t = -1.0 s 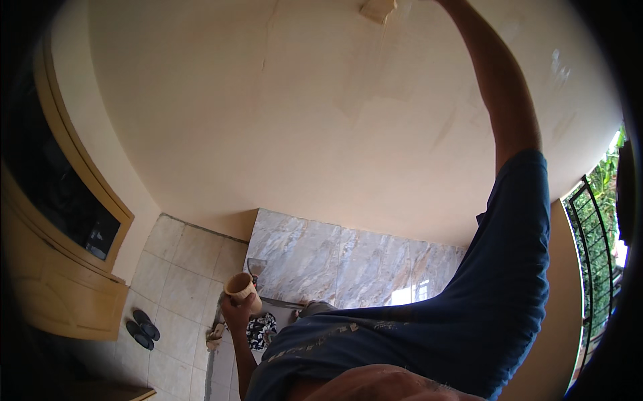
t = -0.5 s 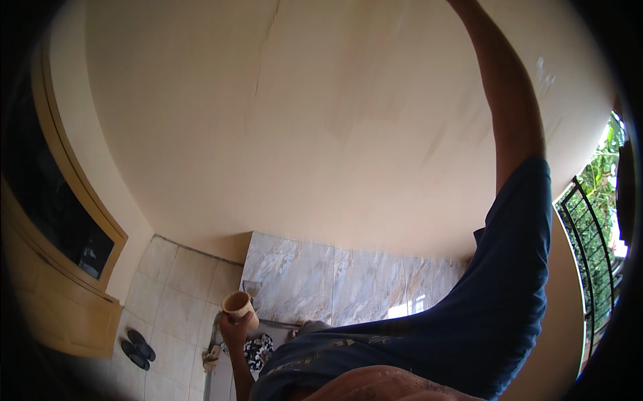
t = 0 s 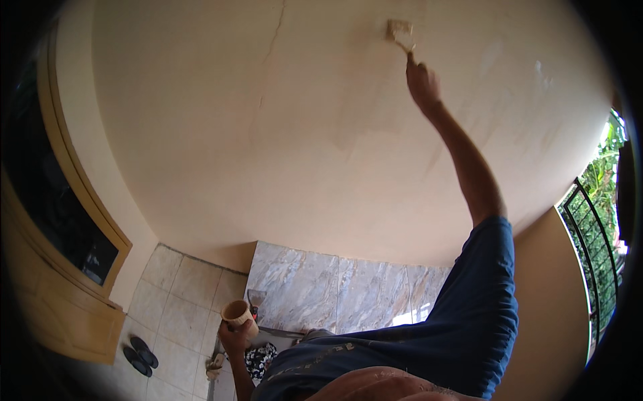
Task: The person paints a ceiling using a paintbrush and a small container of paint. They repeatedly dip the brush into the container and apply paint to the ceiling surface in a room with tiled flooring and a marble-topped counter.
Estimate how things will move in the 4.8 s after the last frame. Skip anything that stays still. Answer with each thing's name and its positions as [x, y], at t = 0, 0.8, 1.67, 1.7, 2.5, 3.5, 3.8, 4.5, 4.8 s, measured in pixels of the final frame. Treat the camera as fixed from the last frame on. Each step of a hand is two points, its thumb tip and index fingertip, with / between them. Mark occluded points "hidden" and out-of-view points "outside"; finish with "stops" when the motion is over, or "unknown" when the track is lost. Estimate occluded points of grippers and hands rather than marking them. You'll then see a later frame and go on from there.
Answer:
wide flat paintbrush: [403, 37] [372, 133] hidden hidden [410, 135] [410, 121] [400, 143] [395, 178] [446, 129]
small beige paint container: [240, 318] [249, 315] [255, 314] [255, 314] [263, 311] [261, 312] [261, 311] [268, 312] [267, 312]
left hand: [249, 322]/[234, 315] [257, 319]/[242, 309] [264, 317]/[249, 309] [264, 317]/[249, 309] [273, 315]/[256, 304] [271, 316]/[256, 305] [272, 316]/[256, 305] [276, 318]/[262, 307] [277, 317]/[263, 306]
right hand: [411, 67]/[409, 51] [386, 132]/[385, 130] outside outside [411, 162]/[416, 146] [409, 143]/[400, 142] [398, 166]/[390, 165] [395, 197]/[389, 195] [435, 153]/[447, 142]

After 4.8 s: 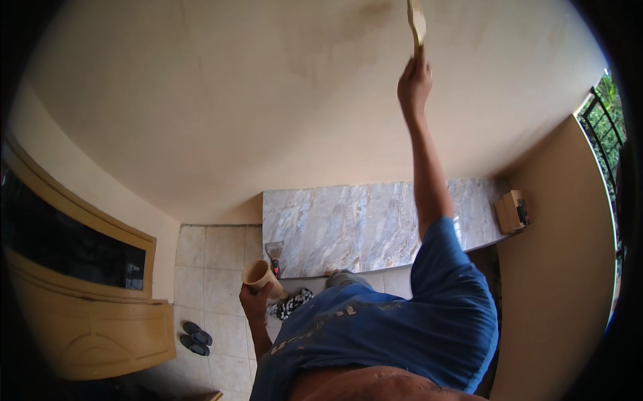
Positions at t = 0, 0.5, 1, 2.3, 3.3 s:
wide flat paintbrush: [417, 25] [396, 23] [384, 83] [408, 74] [376, 64]
small beige paint container: [261, 280] [268, 276] [274, 280] [303, 268] [290, 283]
left hand: [271, 284]/[257, 274] [277, 281]/[262, 270] [283, 287]/[269, 276] [312, 272]/[296, 263] [302, 288]/[286, 280]
right hand: [411, 59]/[423, 42] [393, 58]/[401, 38] [388, 114]/[393, 94] [413, 97]/[403, 104] [377, 100]/[384, 79]

